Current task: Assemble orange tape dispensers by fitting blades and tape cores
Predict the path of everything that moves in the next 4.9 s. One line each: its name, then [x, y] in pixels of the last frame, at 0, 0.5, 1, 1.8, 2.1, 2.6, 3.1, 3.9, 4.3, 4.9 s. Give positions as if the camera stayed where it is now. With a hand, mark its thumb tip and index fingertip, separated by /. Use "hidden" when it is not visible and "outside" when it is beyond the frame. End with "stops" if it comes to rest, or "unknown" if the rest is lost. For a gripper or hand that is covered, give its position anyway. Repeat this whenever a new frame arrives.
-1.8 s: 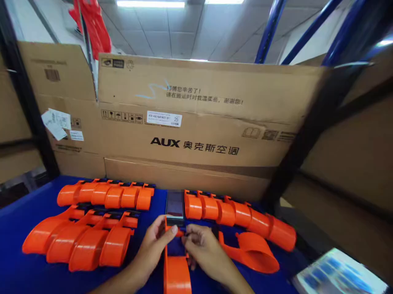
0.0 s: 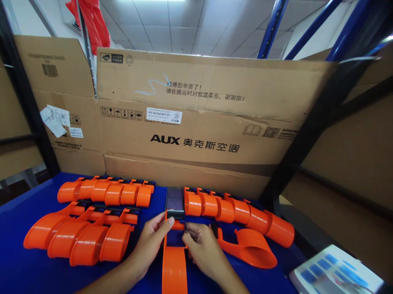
orange tape dispenser: [174, 260] [167, 254] [166, 257] [165, 261] [168, 262] [169, 263] [169, 268] [168, 266] [166, 267] [158, 267]
black plastic blade cover: [175, 215] [174, 212] [173, 213] [172, 216] [172, 217] [171, 219] [172, 221] [169, 220] stops
clear blue plastic plate: [176, 238] [179, 232] [183, 243] hidden hidden hidden hidden hidden hidden hidden
small blue side cap: hidden [184, 216] hidden hidden hidden [182, 225] [182, 227] [180, 226] [181, 227] [187, 223]
left hand: [175, 217]/[178, 211] [165, 217]/[165, 214] unknown
right hand: [184, 233]/[186, 242] [182, 238]/[178, 235] [187, 248]/[178, 240] [187, 252]/[182, 257] [186, 231]/[182, 223] [181, 232]/[178, 214] [182, 233]/[176, 216] [185, 236]/[176, 213] [182, 234]/[178, 218] [189, 221]/[183, 223]

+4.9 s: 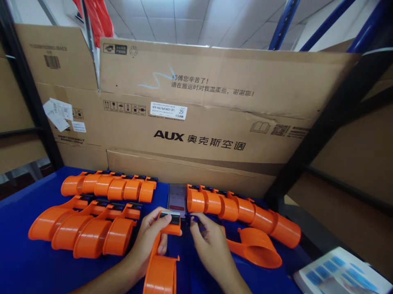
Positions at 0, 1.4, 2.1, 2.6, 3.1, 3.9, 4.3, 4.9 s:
orange tape dispenser: [161, 263] [165, 264] [162, 261] [167, 266] [169, 264] [160, 262] [159, 260] [190, 258]
silver serrated blade: [169, 212] [168, 211] [169, 211] [176, 218] [179, 216] [179, 231] [173, 236] [173, 236]
left hand: [171, 213]/[173, 218] [171, 211]/[171, 218] [167, 209]/[170, 220] [177, 219]/[177, 221] [177, 218]/[175, 220] [169, 210]/[168, 216] [169, 212]/[168, 217] [191, 279]/[193, 219]
right hand: [192, 218]/[187, 220] [182, 226]/[178, 212] [181, 226]/[176, 225] [181, 221]/[179, 219] [185, 216]/[184, 219] [182, 227]/[180, 231] [182, 227]/[178, 223] [199, 211]/[199, 220]

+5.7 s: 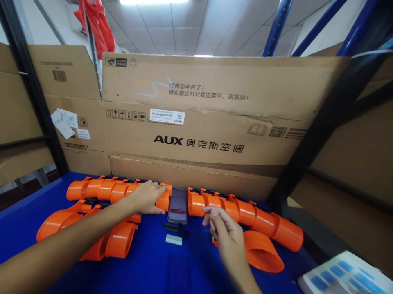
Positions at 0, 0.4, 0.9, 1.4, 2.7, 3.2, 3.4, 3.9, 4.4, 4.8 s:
orange tape dispenser: hidden hidden [151, 198] [157, 179] [183, 255] [181, 256] [169, 252] [166, 251] [169, 255] [170, 258]
black plastic blade cover: hidden hidden hidden [160, 162] [185, 207] [185, 206] [179, 203] [176, 202] [179, 205] [181, 208]
clear blue plastic plate: hidden hidden hidden hidden [184, 231] [183, 231] [181, 227] [199, 237] [191, 258] hidden
small blue side cap: hidden hidden hidden hidden [194, 214] [194, 213] [188, 208] [185, 206] [188, 210] [190, 212]
left hand: [164, 210]/[167, 190] [159, 212]/[167, 189] [149, 208]/[159, 185] [154, 193]/[167, 171] [182, 213]/[179, 196] [181, 212]/[181, 199] [171, 207]/[171, 204] [171, 206]/[170, 206] [176, 207]/[179, 200] [177, 209]/[180, 203]
right hand: [212, 208]/[204, 209] [211, 209]/[203, 213] [211, 209]/[202, 213] [209, 209]/[202, 214] [189, 222]/[184, 226] [191, 222]/[185, 228] [187, 228]/[183, 225] [215, 246]/[206, 245] [199, 250]/[196, 251] [189, 264]/[181, 254]

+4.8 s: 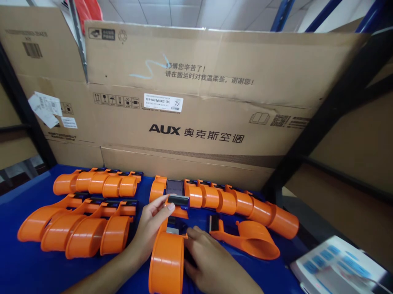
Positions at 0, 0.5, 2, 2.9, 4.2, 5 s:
orange tape dispenser: [167, 252] [178, 256] [173, 257] stops
black plastic blade cover: [179, 200] [181, 207] [175, 208] [176, 212] [181, 209] hidden
small blue side cap: [188, 205] [192, 214] [186, 215] [195, 216] hidden hidden
left hand: [175, 202]/[177, 195] [181, 211]/[180, 208] [183, 209]/[182, 207] [177, 204]/[178, 209] [173, 201]/[174, 207] [173, 202]/[173, 208]
right hand: [187, 255]/[178, 246] [190, 221]/[187, 206] [191, 225]/[182, 206] [194, 216]/[190, 211] [186, 216]/[183, 203] [191, 221]/[183, 215]

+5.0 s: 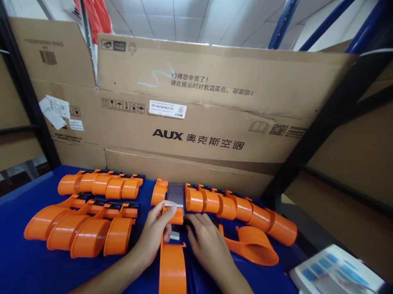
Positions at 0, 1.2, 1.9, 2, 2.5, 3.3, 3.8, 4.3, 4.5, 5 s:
orange tape dispenser: [173, 258] [175, 265] [171, 260] [171, 261] [170, 260] [191, 260] [145, 180] [146, 191] stops
orange tape dispenser: [119, 232] [119, 232] [119, 232] [119, 232] [119, 232] [119, 232] [119, 232] [119, 232] [119, 232] [125, 238]
silver serrated blade: [174, 204] [182, 215] [189, 226] [180, 235] [182, 238] stops
left hand: [175, 205]/[175, 211] [185, 217]/[181, 215] [176, 209]/[173, 210] [177, 210]/[175, 211] [177, 210]/[176, 210] [191, 289]/[208, 258] [148, 190]/[152, 170] [150, 196]/[155, 178] [145, 222]/[148, 203] [126, 263]/[154, 234]
right hand: [191, 225]/[184, 219] [188, 216]/[186, 217] [194, 222]/[192, 226] [189, 230]/[187, 235] [190, 225]/[185, 225] [202, 209]/[200, 218] [209, 207]/[203, 215] [207, 208]/[202, 215] [206, 209]/[200, 215] [202, 211]/[199, 220]

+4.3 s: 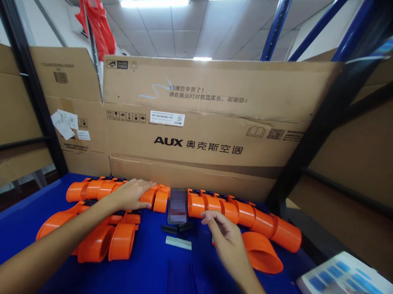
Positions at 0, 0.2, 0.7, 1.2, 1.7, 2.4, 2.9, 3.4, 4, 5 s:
orange tape dispenser: [123, 238] [123, 238] [128, 244] [187, 262] [184, 261] [180, 263] [155, 253] [158, 253] [165, 257] [174, 266]
clear blue plastic plate: hidden hidden hidden hidden [184, 239] [181, 243] [175, 238] hidden hidden hidden
left hand: [152, 202]/[157, 185] [147, 227]/[150, 209] [129, 270]/[156, 240] [193, 287]/[228, 292] [185, 219]/[185, 204] [181, 219]/[182, 207] [163, 200]/[170, 200] [164, 201]/[169, 200] [173, 211]/[177, 206] [185, 229]/[182, 222]
right hand: [207, 213]/[203, 221] [206, 213]/[201, 220] [202, 216]/[200, 225] [189, 232]/[187, 206] [188, 228]/[185, 216] [190, 232]/[190, 242] [174, 243]/[175, 241] [170, 255]/[163, 243] [173, 260]/[164, 255] [187, 235]/[181, 220]

